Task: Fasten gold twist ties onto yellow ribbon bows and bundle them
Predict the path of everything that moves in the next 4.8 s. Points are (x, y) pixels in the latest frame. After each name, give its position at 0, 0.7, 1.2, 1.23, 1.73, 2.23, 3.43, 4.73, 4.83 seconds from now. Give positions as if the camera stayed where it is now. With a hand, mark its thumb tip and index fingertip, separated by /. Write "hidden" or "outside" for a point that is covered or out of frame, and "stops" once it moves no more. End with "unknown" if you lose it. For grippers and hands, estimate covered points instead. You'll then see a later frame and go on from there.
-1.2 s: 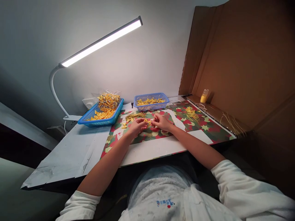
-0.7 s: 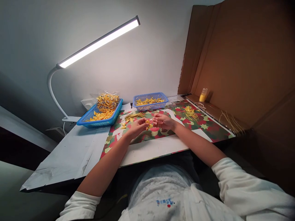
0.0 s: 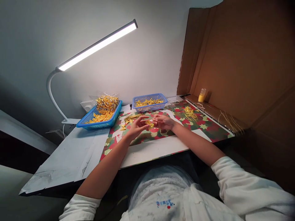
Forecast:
yellow ribbon bow bundle: (150, 124) (143, 127) (145, 130) (144, 130) (122, 131) (131, 136) (159, 141) (154, 135) (154, 135)
thin yellow ribbon strand: hidden (159, 115) (166, 95) (169, 88) (182, 97) (138, 125) hidden hidden hidden
left hand: (150, 125)/(150, 119) (145, 129)/(145, 129) (151, 130)/(149, 131) (150, 129)/(149, 130) (123, 126)/(123, 128) (132, 130)/(131, 130) (156, 139)/(155, 137) (130, 123)/(129, 121) (130, 122)/(130, 118)
right hand: (153, 120)/(157, 118) (161, 107)/(165, 110) (165, 88)/(168, 91) (166, 83)/(169, 87) (172, 82)/(177, 86) (136, 128)/(143, 126) (144, 90)/(148, 91) (155, 122)/(158, 123) (155, 120)/(159, 121)

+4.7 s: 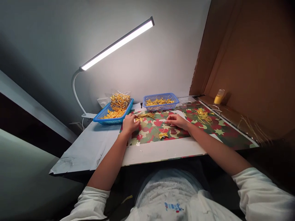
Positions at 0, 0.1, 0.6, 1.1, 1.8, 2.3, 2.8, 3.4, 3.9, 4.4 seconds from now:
gold twist tie: hidden hidden hidden (144, 112) (152, 117) (158, 121) stops
left hand: (140, 121)/(139, 119) (140, 120)/(141, 117) (137, 117)/(138, 119) (140, 111)/(141, 112) (152, 119)/(151, 120) (155, 124)/(154, 128) (160, 123)/(158, 124) (158, 120)/(156, 120) stops
right hand: (165, 122)/(168, 123) (166, 120)/(169, 121) (166, 120)/(169, 121) (158, 119)/(156, 112) (163, 117)/(161, 120) (163, 119)/(162, 121) (158, 119)/(159, 121) (157, 119)/(162, 120) (156, 120)/(161, 121) (157, 124)/(160, 124)

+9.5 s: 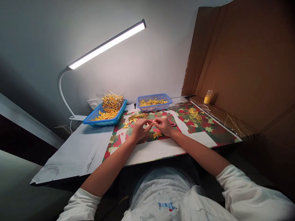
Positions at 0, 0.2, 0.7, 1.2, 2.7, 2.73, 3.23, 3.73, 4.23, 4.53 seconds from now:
yellow ribbon bow bundle: (157, 134) (157, 134) (157, 134) (157, 134) (157, 134) (157, 134) (158, 133) (156, 129) stops
gold twist tie: (153, 122) (153, 122) (154, 123) (153, 122) (152, 124) (152, 124) (157, 127) hidden hidden hidden
left hand: (152, 124)/(151, 124) (152, 124)/(152, 124) (153, 124)/(151, 124) (152, 124)/(151, 125) (152, 125)/(151, 127) (152, 125)/(151, 127) (158, 136)/(155, 135) (156, 131)/(153, 131) stops
right hand: (153, 123)/(155, 126) (153, 123)/(155, 126) (153, 123)/(155, 126) (153, 123)/(155, 126) (153, 125)/(156, 128) (153, 124)/(157, 128) (159, 128)/(162, 130) (158, 127)/(161, 130) stops

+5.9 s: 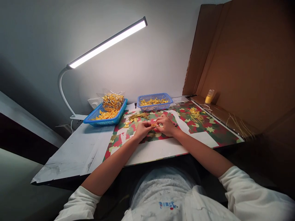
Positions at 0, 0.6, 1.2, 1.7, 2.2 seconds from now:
right hand: (156, 126)/(158, 129) (152, 127)/(152, 127) (158, 123)/(158, 129) (158, 123)/(159, 130) (153, 125)/(153, 127)

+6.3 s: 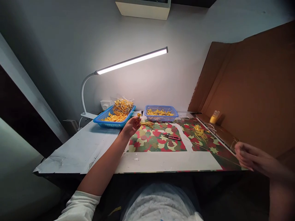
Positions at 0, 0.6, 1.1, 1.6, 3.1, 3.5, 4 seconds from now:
yellow ribbon bow bundle: (139, 117) (138, 152) (151, 119) (155, 126) (156, 127) (156, 128) (155, 131)
thin yellow ribbon strand: (234, 145) (198, 124) hidden hidden hidden hidden hidden
left hand: (138, 117)/(136, 118) (136, 146)/(139, 147) (150, 118)/(146, 120) (156, 126)/(153, 128) (157, 128)/(153, 129) (156, 127)/(153, 128) (155, 130)/(153, 129)
right hand: (235, 149)/(236, 152) (202, 124)/(199, 122) (174, 120)/(173, 121) (161, 131)/(160, 132) (162, 132)/(161, 134) stops

